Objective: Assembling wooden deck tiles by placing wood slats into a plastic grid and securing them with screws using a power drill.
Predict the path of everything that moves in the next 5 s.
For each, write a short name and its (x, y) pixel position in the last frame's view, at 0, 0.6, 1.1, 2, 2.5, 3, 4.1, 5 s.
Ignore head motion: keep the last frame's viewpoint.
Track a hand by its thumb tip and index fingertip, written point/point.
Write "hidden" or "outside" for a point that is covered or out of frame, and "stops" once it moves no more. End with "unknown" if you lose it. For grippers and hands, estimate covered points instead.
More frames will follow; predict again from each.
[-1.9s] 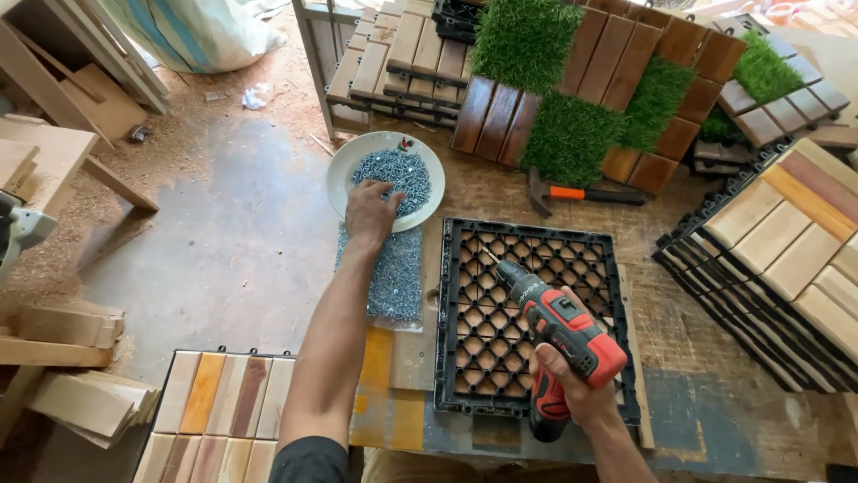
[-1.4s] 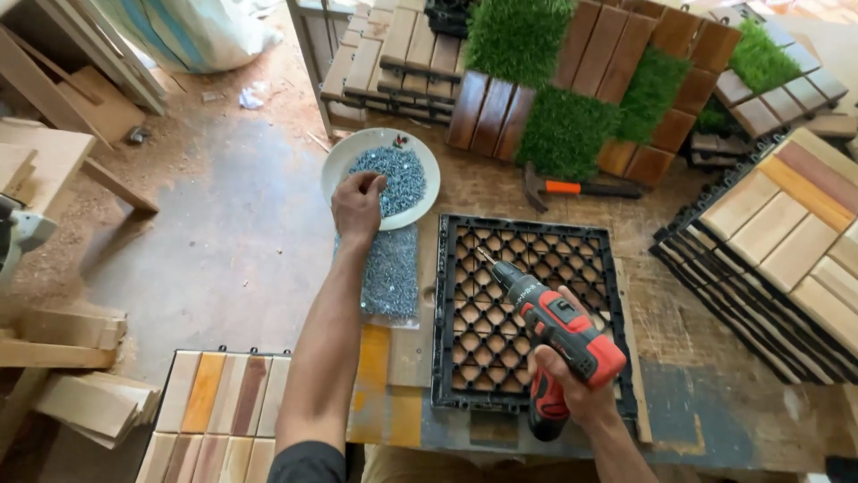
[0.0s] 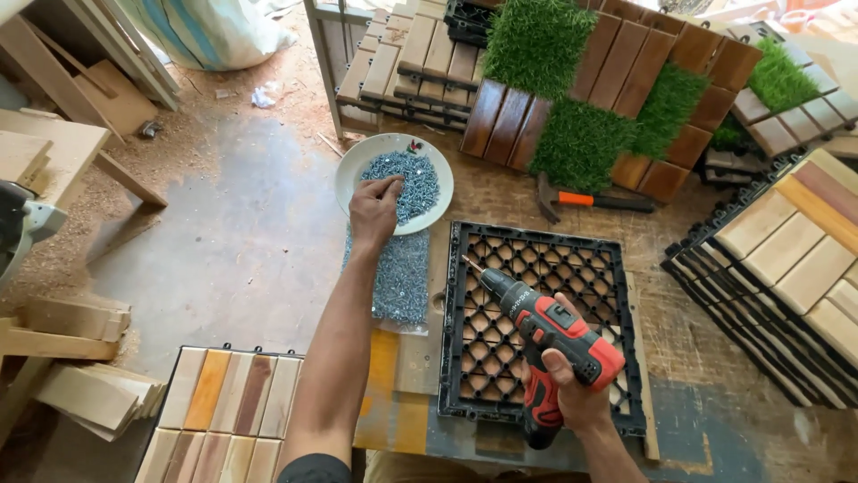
red and black cordless drill: (563, 335) (579, 341) (585, 355) (583, 244) (543, 219) (507, 199) (506, 197) (623, 281)
left hand: (398, 183)/(401, 177) (450, 236)/(458, 242) (470, 255)/(477, 258) (504, 286)/(453, 240) (504, 289)/(453, 240) (505, 289)/(452, 240) (502, 284)/(449, 239) (409, 206)/(403, 203)
right hand: (546, 353)/(560, 297) (566, 360)/(571, 301) (574, 375)/(583, 320) (552, 243)/(561, 251) (508, 226)/(518, 205) (468, 240)/(478, 231) (491, 236)/(478, 208) (606, 263)/(609, 281)

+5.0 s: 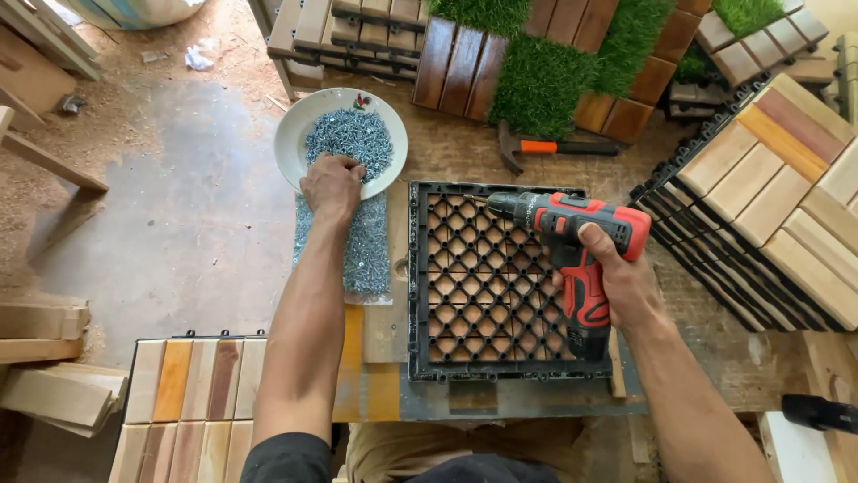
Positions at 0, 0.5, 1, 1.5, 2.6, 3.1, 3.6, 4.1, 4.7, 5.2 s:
red and black cordless drill: (582, 235) (550, 261) (553, 329) (570, 292) (452, 217) (481, 219) (466, 214) (506, 263) (572, 380) (589, 369)
left hand: (363, 170)/(358, 167) (389, 207)/(377, 196) (415, 266)/(425, 263) (421, 271)/(408, 256) (446, 290)/(404, 245) (430, 276)/(396, 244) (359, 180)/(352, 182) (350, 203)/(351, 200) (423, 320)/(428, 314) (428, 321)/(434, 309)
right hand: (564, 217)/(569, 235) (535, 262)/(533, 268) (536, 349)/(538, 307) (547, 312)/(552, 246) (406, 255)/(435, 238) (453, 256)/(443, 224) (439, 228)/(447, 230) (479, 288)/(487, 275) (563, 418)/(559, 333) (562, 416)/(558, 320)

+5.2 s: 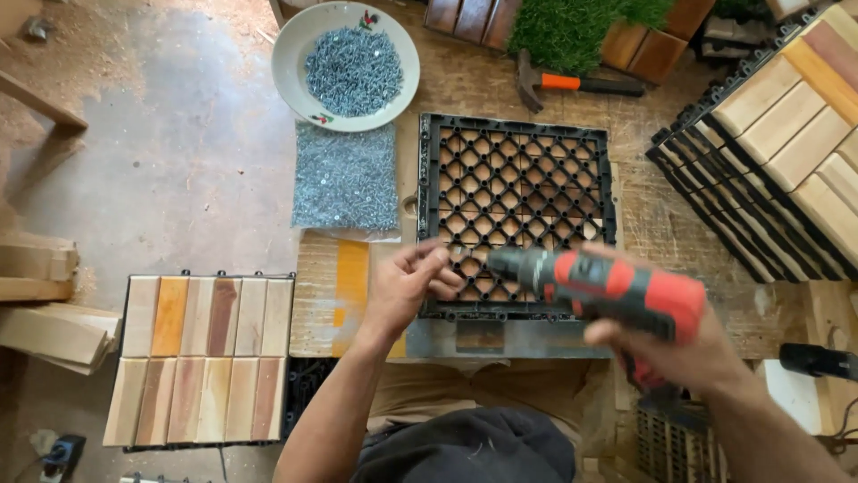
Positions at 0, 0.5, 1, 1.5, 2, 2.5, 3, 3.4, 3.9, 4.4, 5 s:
red and black cordless drill: (619, 298) (535, 204) (494, 175) (486, 196) (595, 232) (640, 301) (581, 328) (563, 372) (586, 315) (558, 299) (535, 291)
small silver screw: (459, 251) (430, 227) hidden hidden hidden hidden hidden hidden hidden hidden hidden
small silver screw: hidden hidden hidden hidden hidden hidden (429, 255) (411, 307) (443, 290) (438, 293) hidden
left hand: (445, 253)/(449, 244) (452, 266)/(411, 220) (451, 264)/(411, 219) (450, 266)/(413, 224) (370, 101)/(355, 90) (366, 79)/(362, 77) (404, 265)/(408, 254) (400, 306)/(413, 306) (441, 310)/(416, 271) (434, 305)/(418, 274) (431, 303)/(415, 274)
right hand: (589, 344)/(588, 249) (497, 241)/(507, 206) (460, 227)/(455, 193) (471, 256)/(449, 211) (567, 267)/(564, 189) (618, 320)/(609, 307) (568, 361)/(565, 271) (553, 393)/(538, 317) (559, 357)/(554, 322) (531, 341)/(523, 283) (512, 338)/(499, 271)

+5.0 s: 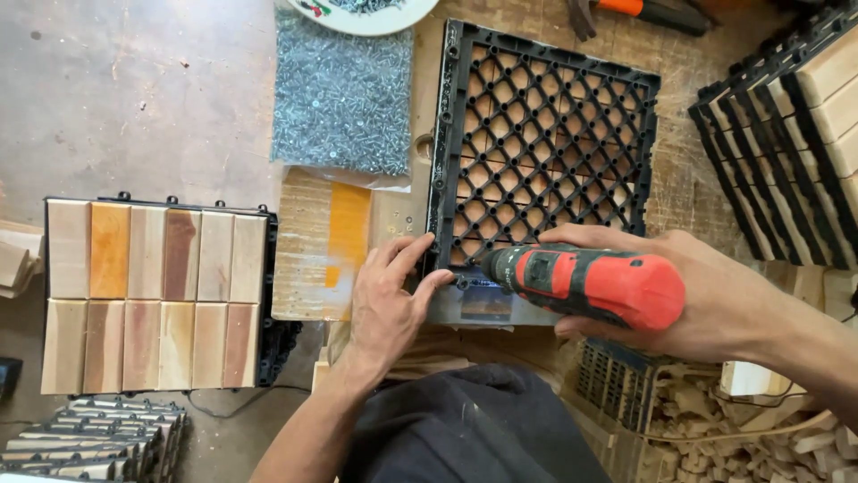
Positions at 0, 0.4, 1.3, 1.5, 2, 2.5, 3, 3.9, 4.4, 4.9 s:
red and black cordless drill: (593, 283) (573, 300) (660, 280) (651, 266) (651, 250) (647, 229) (663, 206) (677, 238) stops
small silver screw: hidden hidden hidden hidden hidden hidden (516, 82) (537, 143) (530, 114) (537, 113)
left hand: (450, 273)/(431, 235) (452, 275)/(433, 236) outside outside outside outside (500, 56)/(506, 52) (536, 131)/(539, 135) (523, 106)/(534, 113) (529, 109)/(538, 109)
right hand: (561, 336)/(545, 249) (562, 357)/(525, 254) (642, 289)/(606, 275) (631, 274)/(614, 253) (634, 260)/(601, 235) (625, 245)/(610, 221) (632, 225)/(607, 199) (636, 268)/(666, 176) (635, 254)/(668, 180) (625, 261)/(671, 186)

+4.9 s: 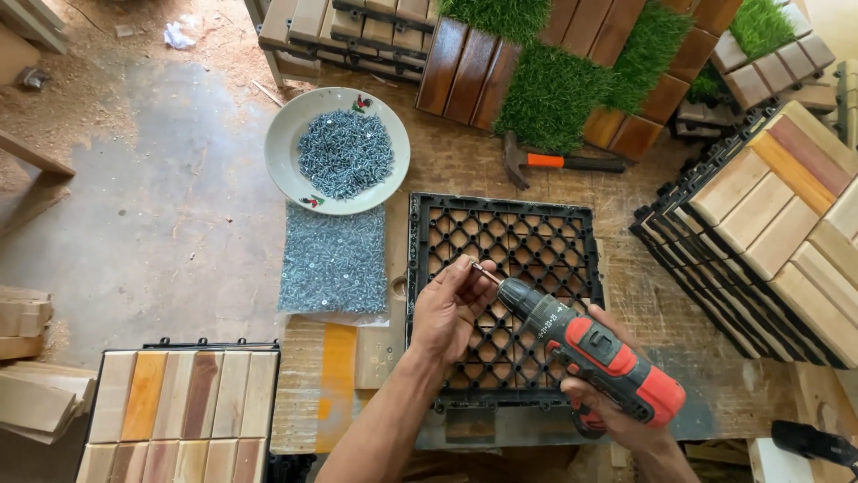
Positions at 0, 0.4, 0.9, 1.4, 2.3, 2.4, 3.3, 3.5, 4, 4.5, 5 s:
red and black cordless drill: (606, 360) (621, 275) (562, 186) (538, 159) (698, 285) (724, 310) (659, 387) (643, 380) (661, 343) (613, 194) (568, 158)
small silver screw: (473, 264) (487, 230) (460, 204) hidden hidden hidden hidden hidden hidden hidden hidden
small silver screw: hidden hidden hidden hidden hidden hidden (505, 286) (496, 284) (519, 259) (504, 203) hidden
left hand: (465, 263)/(474, 260) (469, 249)/(462, 231) (504, 259)/(439, 195) (503, 259)/(440, 197) (359, 177)/(333, 158) (359, 182)/(342, 168) (491, 278)/(494, 276) (483, 274)/(488, 280) (493, 248)/(509, 260) (531, 248)/(471, 183) (529, 251)/(470, 190)
right hand: (570, 380)/(596, 310) (586, 303)/(593, 227) (523, 214)/(533, 195) (504, 202)/(504, 181) (653, 296)/(661, 277) (676, 317)/(691, 303) (634, 416)/(644, 338) (618, 408)/(626, 332) (624, 375)/(644, 295) (572, 211)/(571, 197) (535, 199)/(524, 177)

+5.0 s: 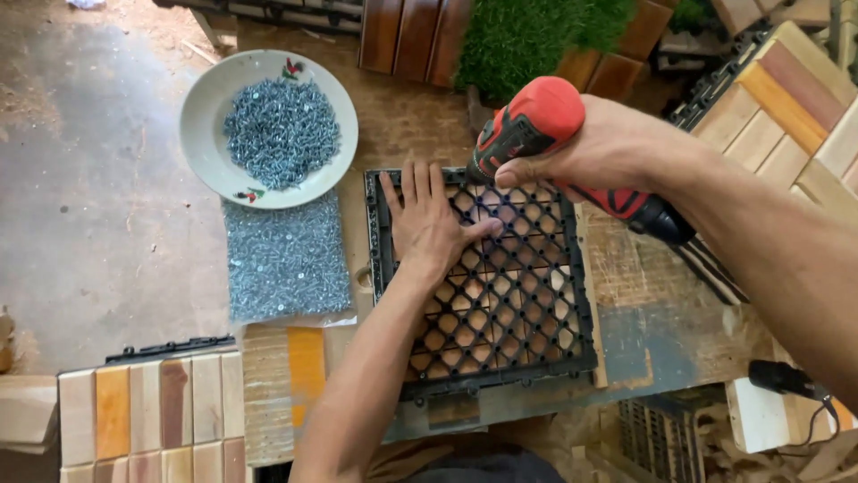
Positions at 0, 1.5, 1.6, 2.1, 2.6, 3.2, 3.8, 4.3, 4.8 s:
red and black cordless drill: (534, 130) (759, 338) (752, 343) (709, 336) (713, 343) (700, 341) (736, 283) (644, 161) (594, 137)
small silver screw: hidden hidden hidden hidden (535, 232) (524, 231) (579, 208) (515, 182) hidden
left hand: (503, 225)/(433, 162) (276, 147)/(270, 144) (291, 158)/(272, 149) (287, 147)/(278, 147) (521, 219)/(526, 224) (517, 227)/(527, 226) (531, 210)/(486, 154) (540, 230)/(469, 163) (537, 232)/(468, 162)
right hand: (498, 184)/(485, 156) (719, 345)/(720, 352) (713, 354)/(709, 348) (680, 348)/(671, 336) (669, 359)/(664, 348) (626, 380)/(655, 307) (695, 300)/(692, 280) (601, 183)/(601, 169) (553, 185)/(555, 157)

